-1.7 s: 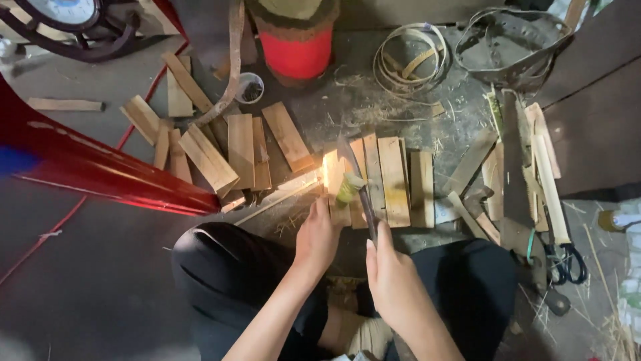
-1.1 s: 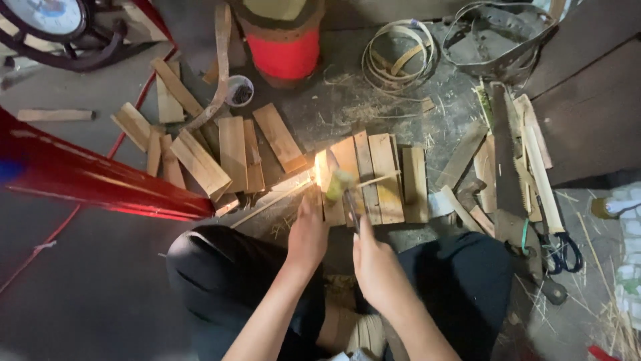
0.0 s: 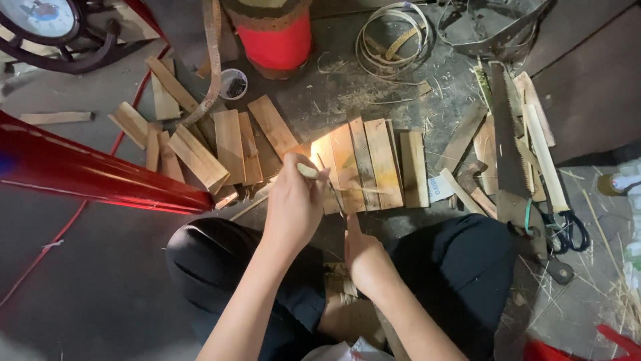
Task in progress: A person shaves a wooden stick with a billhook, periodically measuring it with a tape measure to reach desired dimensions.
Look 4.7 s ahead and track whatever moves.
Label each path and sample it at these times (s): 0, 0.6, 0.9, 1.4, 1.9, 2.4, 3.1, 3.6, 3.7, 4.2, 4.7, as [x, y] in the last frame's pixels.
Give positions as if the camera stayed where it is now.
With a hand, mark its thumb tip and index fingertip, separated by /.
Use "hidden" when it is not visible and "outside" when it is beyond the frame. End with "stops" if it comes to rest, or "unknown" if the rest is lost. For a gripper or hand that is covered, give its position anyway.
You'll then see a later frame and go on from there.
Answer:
billhook with wooden handle: [340, 206] [348, 248] [345, 258] [358, 271] [555, 287] [492, 275] [385, 270] stops
wide bamboo strip: [307, 171] [334, 203] [357, 218] [359, 244] [335, 238] [302, 206] [326, 220] [329, 222] [328, 223] [332, 210] [327, 208]
thin bamboo sliver: [367, 190] [323, 245] [355, 265] [332, 302] [547, 281] [531, 269] hidden hidden hidden hidden hidden
left hand: [325, 173]/[310, 170] [301, 250]/[294, 222] [329, 277]/[337, 252] [313, 281]/[329, 281] [300, 280]/[310, 275] [294, 252]/[295, 248] [319, 256]/[318, 253] [323, 258]/[322, 253] [323, 259]/[322, 253] [324, 253]/[323, 245] [320, 251]/[321, 243]
right hand: [348, 241]/[352, 213] [351, 273]/[356, 238] [349, 289]/[363, 277] [365, 300]/[381, 290] [564, 290]/[541, 298] [481, 292]/[500, 278] [436, 256]/[450, 240] [521, 326]/[526, 303] [527, 327]/[531, 308] [398, 217]/[402, 214] [436, 216]/[439, 215]

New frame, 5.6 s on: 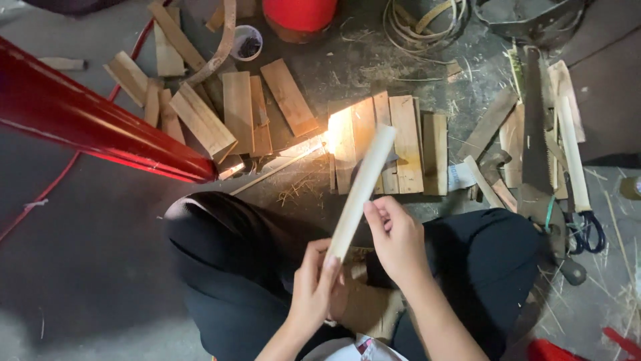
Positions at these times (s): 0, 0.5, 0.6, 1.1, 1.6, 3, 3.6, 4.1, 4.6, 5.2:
wide bamboo strip: [357, 204] [394, 213] [388, 211] [377, 216] [388, 227] [380, 213] [391, 244] [369, 226] [373, 226] [378, 225]
left hand: [333, 260]/[336, 245] [354, 276]/[357, 259] [351, 274]/[354, 256] [345, 271]/[353, 261] [348, 280]/[357, 275] [345, 268]/[352, 254] [349, 282]/[358, 266] [351, 255]/[380, 263] [357, 264]/[376, 271] [359, 264]/[378, 270]
right hand: [367, 209]/[370, 215] [395, 222]/[393, 230] [405, 223]/[405, 236] [593, 213]/[572, 222] [433, 198]/[421, 204] [601, 279]/outside [396, 237]/[393, 213] [375, 246]/[389, 230] [368, 245]/[374, 244] [375, 239]/[381, 240]

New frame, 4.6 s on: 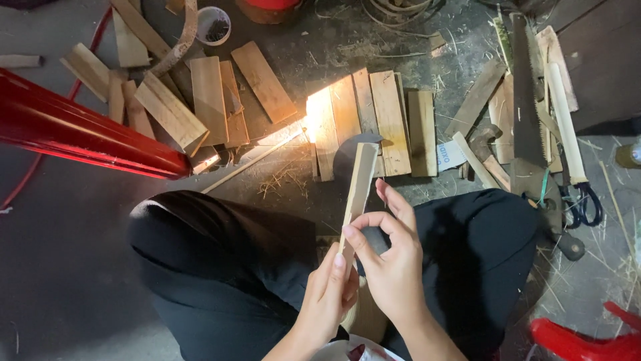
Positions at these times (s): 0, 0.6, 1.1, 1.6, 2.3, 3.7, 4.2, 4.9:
wide bamboo strip: [353, 216] [357, 215] [365, 224] [368, 231] [382, 244] [378, 242] [378, 245] [364, 229]
left hand: [338, 256]/[359, 262] [341, 256]/[362, 261] [345, 261]/[371, 269] [345, 263]/[371, 279] [348, 277]/[365, 290] [349, 278]/[366, 286] [351, 282]/[367, 287] [336, 267]/[367, 277]
right hand: [346, 235]/[352, 234] [353, 229]/[360, 230] [375, 208]/[381, 209] [521, 209]/[555, 189] [429, 194]/[435, 193] [425, 196]/[429, 195] [420, 201]/[425, 208] [394, 202]/[395, 203]

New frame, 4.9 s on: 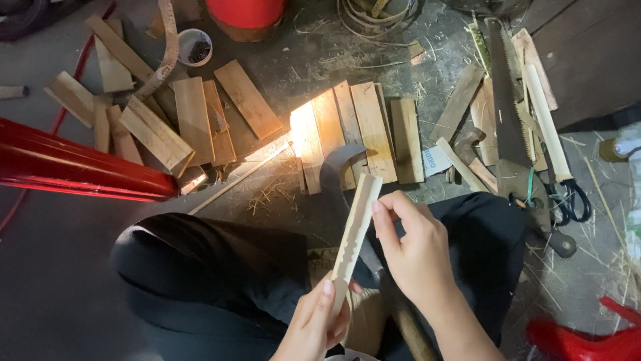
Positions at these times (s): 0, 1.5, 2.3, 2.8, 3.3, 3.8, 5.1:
wide bamboo strip: [351, 241] [303, 231] [328, 243] [328, 243] [338, 235] [341, 230] [345, 228]
left hand: [326, 280]/[359, 288] [291, 231]/[325, 233] [321, 257]/[344, 269] [317, 255]/[348, 258] [328, 263]/[352, 262] [331, 271]/[346, 264] [332, 272]/[334, 259]
right hand: [377, 212]/[379, 214] [407, 222]/[409, 208] [331, 225]/[332, 225] [356, 219]/[353, 219] [348, 218]/[346, 220] [356, 213]/[356, 212] [364, 224]/[361, 217]

